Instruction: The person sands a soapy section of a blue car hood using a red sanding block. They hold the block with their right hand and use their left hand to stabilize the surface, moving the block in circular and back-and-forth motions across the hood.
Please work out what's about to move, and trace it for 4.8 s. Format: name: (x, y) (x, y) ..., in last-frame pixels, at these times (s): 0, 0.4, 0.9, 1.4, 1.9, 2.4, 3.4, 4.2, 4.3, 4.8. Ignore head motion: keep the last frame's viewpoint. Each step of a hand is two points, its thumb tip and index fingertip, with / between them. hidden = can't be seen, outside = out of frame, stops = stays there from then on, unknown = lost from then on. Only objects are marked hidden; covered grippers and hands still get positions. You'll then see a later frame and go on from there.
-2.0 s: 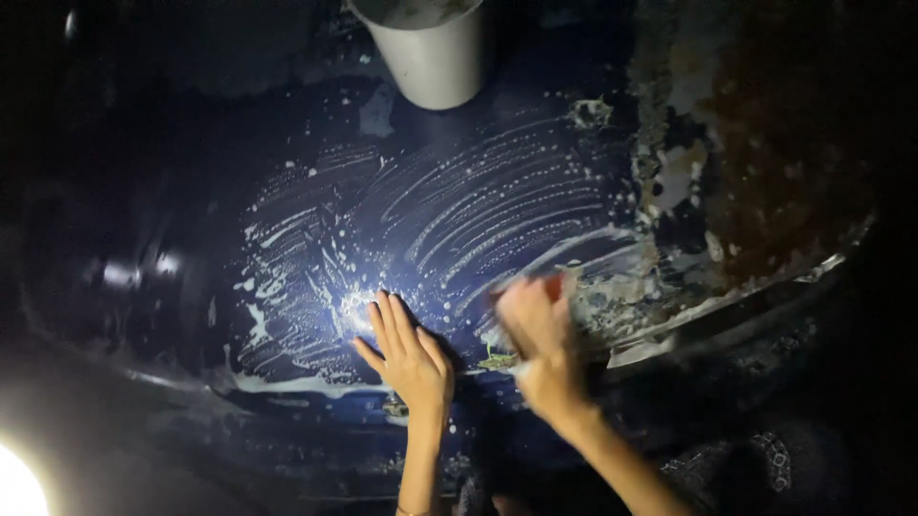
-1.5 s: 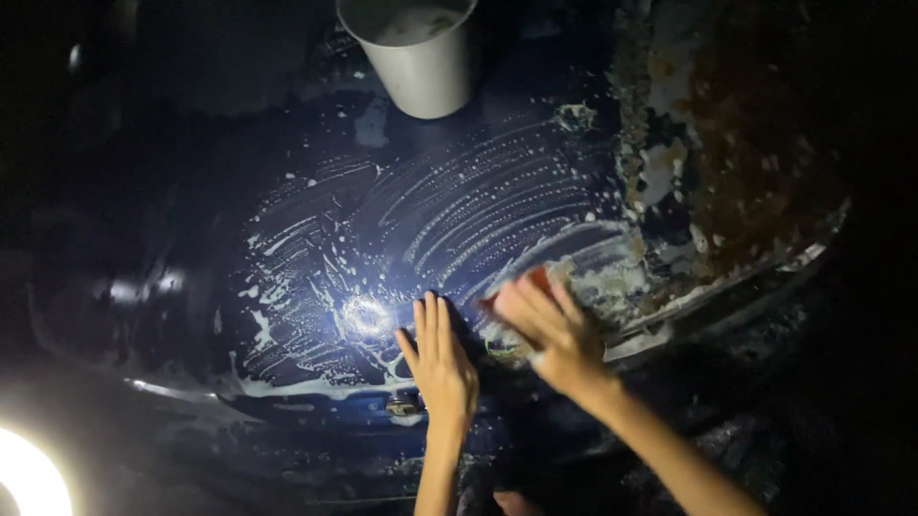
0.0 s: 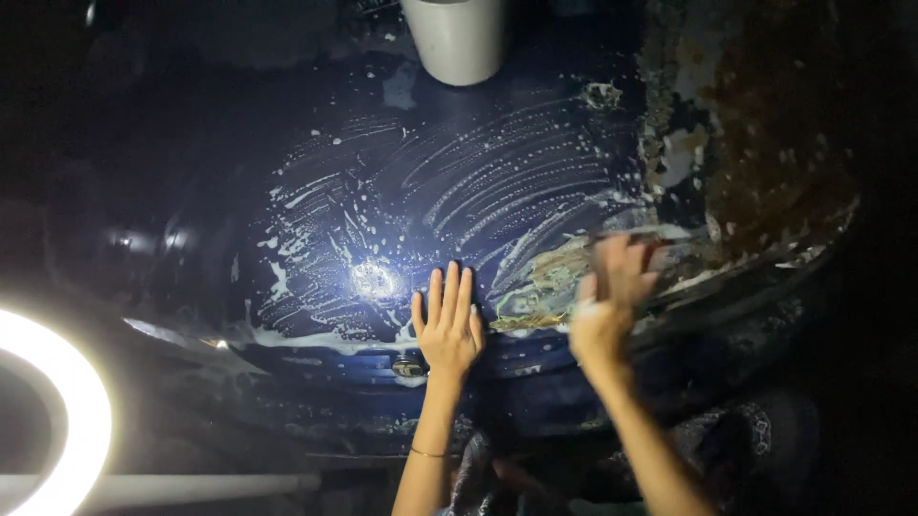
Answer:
red sanding block: (627, 264) (679, 253) (628, 258) (625, 256) (637, 267) (655, 264) (640, 266) (513, 305) (576, 277) (621, 262)
right hand: (599, 277)/(615, 243) (651, 267)/(659, 236) (585, 295)/(576, 255) (578, 301)/(570, 260) (616, 288)/(613, 256) (634, 285)/(648, 249) (615, 284)/(615, 251) (509, 331)/(490, 304) (556, 301)/(549, 270) (581, 289)/(571, 253)

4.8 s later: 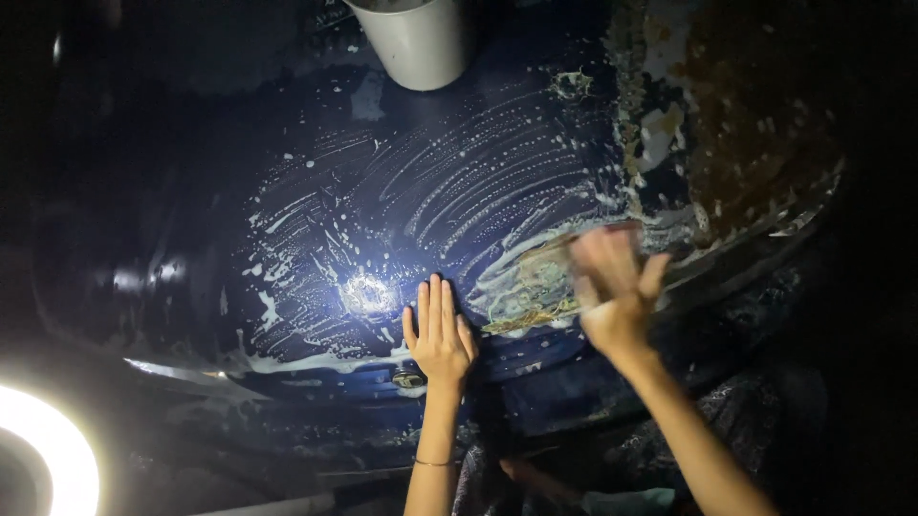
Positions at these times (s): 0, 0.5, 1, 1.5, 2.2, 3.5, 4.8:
red sanding block: (605, 254) (615, 259) (636, 268) (613, 294) (525, 320) (507, 338) (551, 328)
left hand: (459, 317)/(446, 282) (458, 316)/(447, 281) (459, 317)/(448, 283) (458, 318)/(447, 283) (457, 318)/(448, 283) (420, 333)/(435, 309) (438, 335)/(445, 325)
right hand: (569, 285)/(554, 250) (609, 279)/(606, 250) (610, 283)/(616, 250) (586, 312)/(593, 278) (530, 352)/(506, 310) (509, 348)/(484, 331) (549, 342)/(523, 330)

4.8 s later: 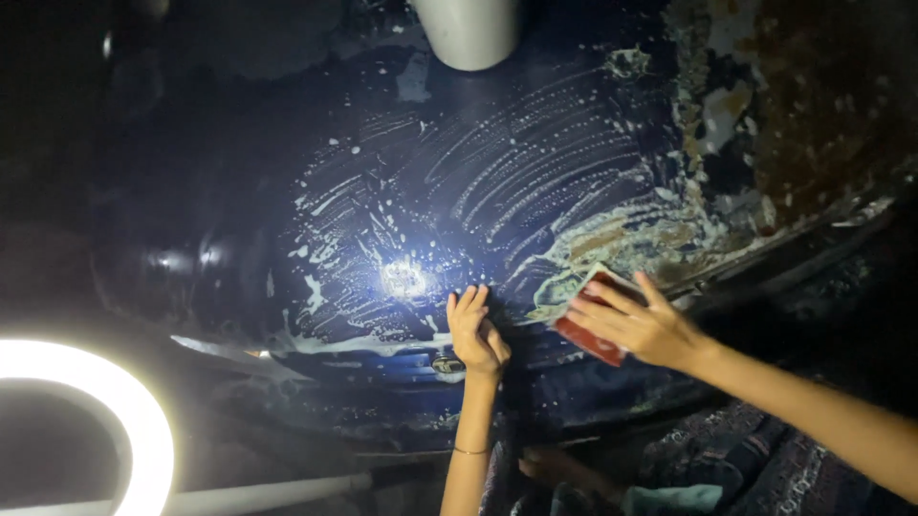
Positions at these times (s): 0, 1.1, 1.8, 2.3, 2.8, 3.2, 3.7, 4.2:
red sanding block: (601, 314) (583, 279) (606, 292) (606, 292) (573, 301) (397, 300) (410, 279) (554, 294)
left hand: (483, 318)/(490, 308) (609, 308)/(611, 271) (615, 316)/(612, 270) (619, 316)/(615, 271) (585, 322)/(581, 281) (387, 290)/(405, 287) (405, 285)/(425, 289) (552, 314)/(561, 275)
right hand: (598, 328)/(572, 315) (620, 325)/(601, 281) (625, 265)/(655, 227) (636, 263)/(654, 230) (635, 282)/(651, 230) (637, 281)/(654, 230) (639, 272)/(655, 230) (637, 273)/(655, 227)

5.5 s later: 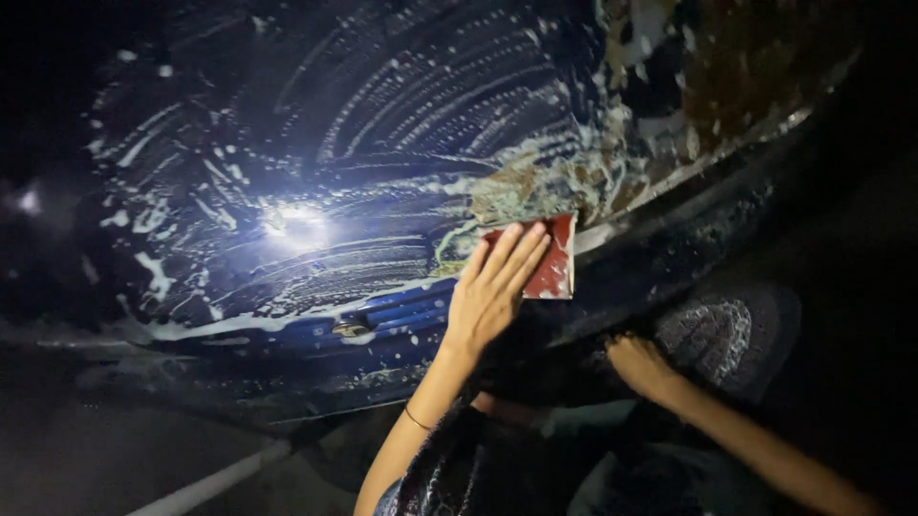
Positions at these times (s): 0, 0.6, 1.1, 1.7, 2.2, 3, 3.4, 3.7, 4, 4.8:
red sanding block: (531, 259) (531, 260) (534, 266) (507, 244) (489, 234) (190, 202) (387, 188) (169, 241) (310, 251) (237, 283)
left hand: (522, 277)/(547, 239) (519, 276)/(551, 242) (512, 284)/(549, 243) (500, 267)/(519, 218) (473, 264)/(488, 200) (213, 217)/(159, 181) (390, 205)/(395, 175) (191, 250)/(159, 226) (300, 258)/(341, 265) (226, 296)/(255, 272)
right hand: (623, 360)/(617, 352) (603, 358)/(622, 358) (551, 326)/(544, 323) (540, 203)/(553, 152) (532, 211)/(554, 154) (534, 212)/(553, 155) (538, 216)/(551, 161) (537, 212)/(552, 157) (540, 212)/(555, 160) (542, 214)/(561, 156)

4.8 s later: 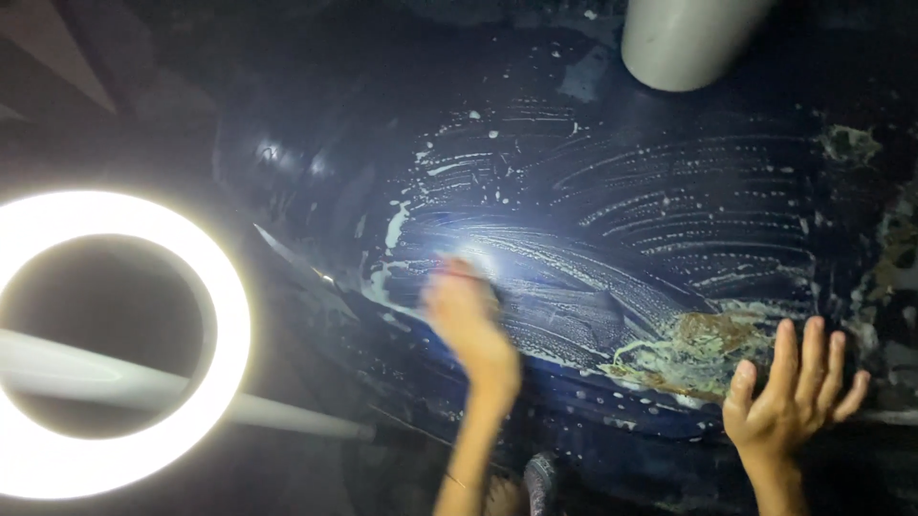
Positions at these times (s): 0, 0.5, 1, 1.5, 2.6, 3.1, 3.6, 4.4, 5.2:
red sanding block: (459, 285) (396, 264) (394, 254) (519, 278) (611, 277) (573, 205) (476, 141) (672, 261) (466, 217)
left hand: (448, 290)/(474, 284) (407, 277)/(381, 255) (396, 255)/(415, 264) (522, 287)/(527, 294) (615, 318)/(621, 256) (569, 216)/(580, 212) (489, 153)/(474, 124) (685, 303)/(688, 237) (478, 222)/(482, 216)

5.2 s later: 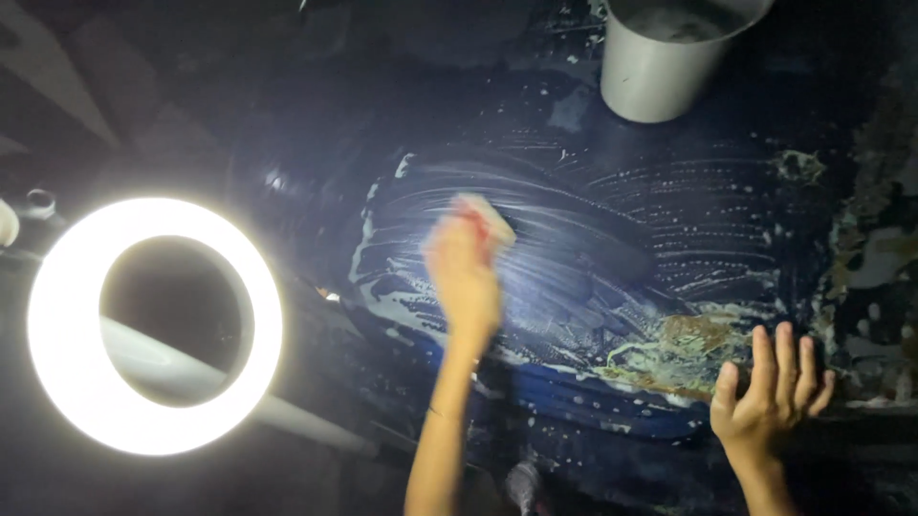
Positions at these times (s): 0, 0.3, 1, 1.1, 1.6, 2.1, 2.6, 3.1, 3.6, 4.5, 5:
red sanding block: (470, 231) (552, 283) (516, 301) (427, 264) (455, 295) (491, 321) (519, 343) (507, 345) (496, 314) (391, 279) (439, 287)
left hand: (481, 236)/(485, 230) (550, 283)/(573, 302) (512, 328)/(528, 309) (427, 274)/(446, 271) (456, 302)/(469, 306) (497, 333)/(505, 306) (525, 373)/(523, 327) (506, 326)/(519, 354) (490, 297)/(501, 299) (400, 287)/(417, 283) (441, 294)/(466, 308)

